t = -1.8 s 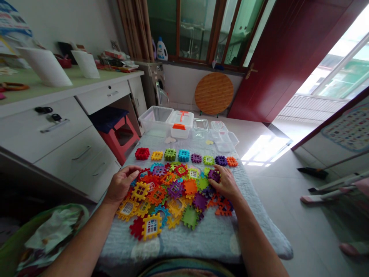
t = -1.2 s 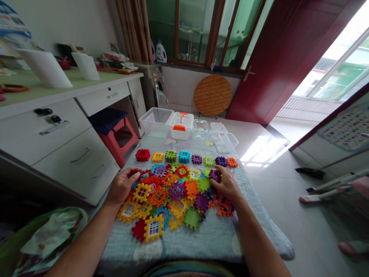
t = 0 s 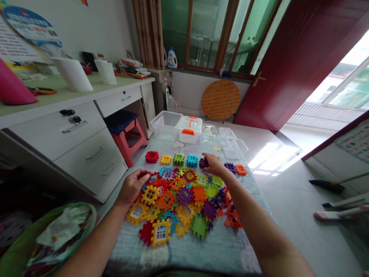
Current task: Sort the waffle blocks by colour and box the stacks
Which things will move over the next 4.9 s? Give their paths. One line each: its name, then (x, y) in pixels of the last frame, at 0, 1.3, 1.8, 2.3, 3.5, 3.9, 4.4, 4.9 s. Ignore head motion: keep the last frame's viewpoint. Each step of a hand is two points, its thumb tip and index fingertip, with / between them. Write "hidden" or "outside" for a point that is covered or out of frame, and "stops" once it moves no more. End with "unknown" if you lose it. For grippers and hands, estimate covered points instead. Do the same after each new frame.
lime green waffle block: (217, 181) (224, 180) (229, 189) hidden (234, 190) (234, 190) hidden hidden
solid lime green waffle block: (212, 191) (212, 191) (212, 191) (213, 191) (227, 187) stops
right hand: (205, 169)/(201, 155) (225, 179)/(223, 176) (224, 191)/(222, 187) (212, 199)/(208, 184) (231, 194)/(231, 189) (228, 193)/(227, 184) stops

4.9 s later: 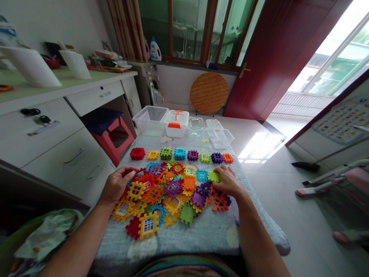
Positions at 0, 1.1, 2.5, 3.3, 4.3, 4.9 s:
solid lime green waffle block: (214, 177) (206, 172) (208, 158) (204, 156) stops
lime green window block: (190, 172) (190, 172) (190, 172) (190, 172) (190, 171) (202, 171)
right hand: (214, 182)/(213, 174) (204, 176)/(205, 166) (207, 164)/(206, 155) (204, 162)/(204, 155) (196, 176)/(187, 166) (208, 170)/(203, 165)

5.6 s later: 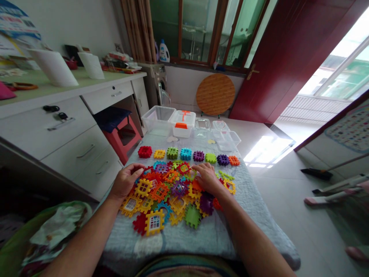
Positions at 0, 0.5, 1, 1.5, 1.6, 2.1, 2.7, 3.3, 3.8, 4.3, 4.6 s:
lime green window block: (210, 174) (212, 176) (212, 176) (212, 175) (213, 176) (213, 176) (215, 166) (210, 157) stops
lime green frame block: (193, 174) (208, 163) (212, 174) (212, 174) (213, 174) (213, 174) (215, 164) (210, 156) stops
solid orange waffle block: (197, 185) (197, 185) (197, 185) (197, 185) (197, 185) (197, 185) (197, 185) (197, 185) (197, 185) (205, 174) (209, 179)
right hand: (198, 177)/(191, 170) (213, 164)/(211, 160) (219, 173)/(215, 170) (208, 180)/(211, 169) (209, 180)/(210, 170) (210, 180)/(211, 168) (213, 170)/(213, 160) (212, 162)/(209, 153) (208, 171)/(205, 159) (205, 177)/(202, 176) (213, 173)/(212, 163)

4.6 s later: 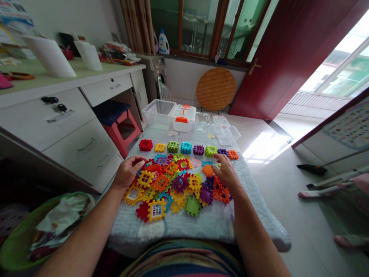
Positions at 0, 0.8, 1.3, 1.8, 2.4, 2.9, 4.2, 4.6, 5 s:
solid orange waffle block: (209, 171) (208, 171) (208, 171) (208, 171) (208, 171) (208, 169) (211, 165) (241, 150) (233, 153)
orange frame waffle block: hidden hidden (175, 163) (200, 155) (211, 168) (208, 168) (211, 164) (241, 149) (233, 151)
right hand: (213, 166)/(212, 156) (194, 182)/(189, 174) (174, 166)/(175, 165) (202, 156)/(202, 153) (210, 167)/(213, 165) (205, 170)/(210, 167) (208, 167)/(212, 163) (237, 155)/(238, 146) (234, 158)/(231, 150)

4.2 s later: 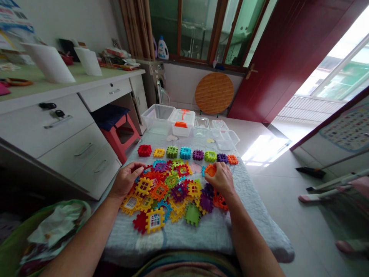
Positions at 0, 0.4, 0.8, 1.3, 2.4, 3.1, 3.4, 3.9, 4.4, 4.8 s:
solid orange waffle block: (211, 171) (241, 155) (232, 157) stops
orange frame waffle block: (211, 169) (241, 154) (232, 156) (232, 156) (233, 159) stops
yellow lattice waffle block: (144, 186) (144, 186) (144, 186) (144, 186) (144, 186) (145, 186) (147, 186) (169, 177) stops
left hand: (144, 168)/(145, 167) (144, 168)/(145, 167) (145, 168)/(145, 167) (145, 168)/(145, 167) (144, 168)/(145, 166) (144, 192)/(151, 180) (145, 184)/(147, 182) (167, 173)/(170, 170) (147, 178)/(153, 170) (155, 178)/(157, 177)
right hand: (207, 173)/(212, 168) (237, 160)/(238, 151) (233, 162)/(230, 154) (233, 164)/(229, 156) (217, 174)/(212, 171) stops

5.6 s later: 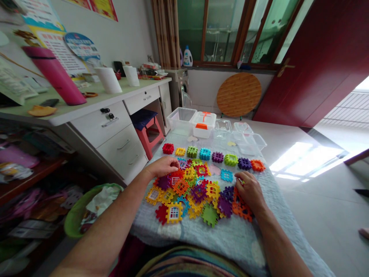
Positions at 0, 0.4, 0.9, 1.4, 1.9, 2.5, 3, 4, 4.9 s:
orange frame waffle block: (180, 187) (180, 187) (180, 187) (180, 187) hidden hidden hidden (180, 185) (190, 173)
solid orange waffle block: hidden (183, 162) (183, 178) (184, 179) (186, 177) (186, 181) (194, 179) (206, 177) (205, 175)
orange window waffle block: hidden hidden hidden (187, 175) (192, 177) (212, 174) (205, 178) stops
left hand: (179, 170)/(179, 172) (185, 164)/(186, 165) (177, 184)/(182, 171) (176, 179)/(185, 172) (184, 177)/(189, 174) (181, 190)/(185, 174) (190, 187)/(196, 167) (180, 196)/(182, 180) (187, 175)/(193, 167)
right hand: (238, 179)/(233, 178) (237, 179)/(234, 178) (225, 178)/(222, 178) (197, 184)/(193, 180) (194, 185)/(196, 165) (210, 180)/(208, 166) (202, 186)/(201, 170) (205, 185)/(205, 173) (204, 182)/(203, 169)

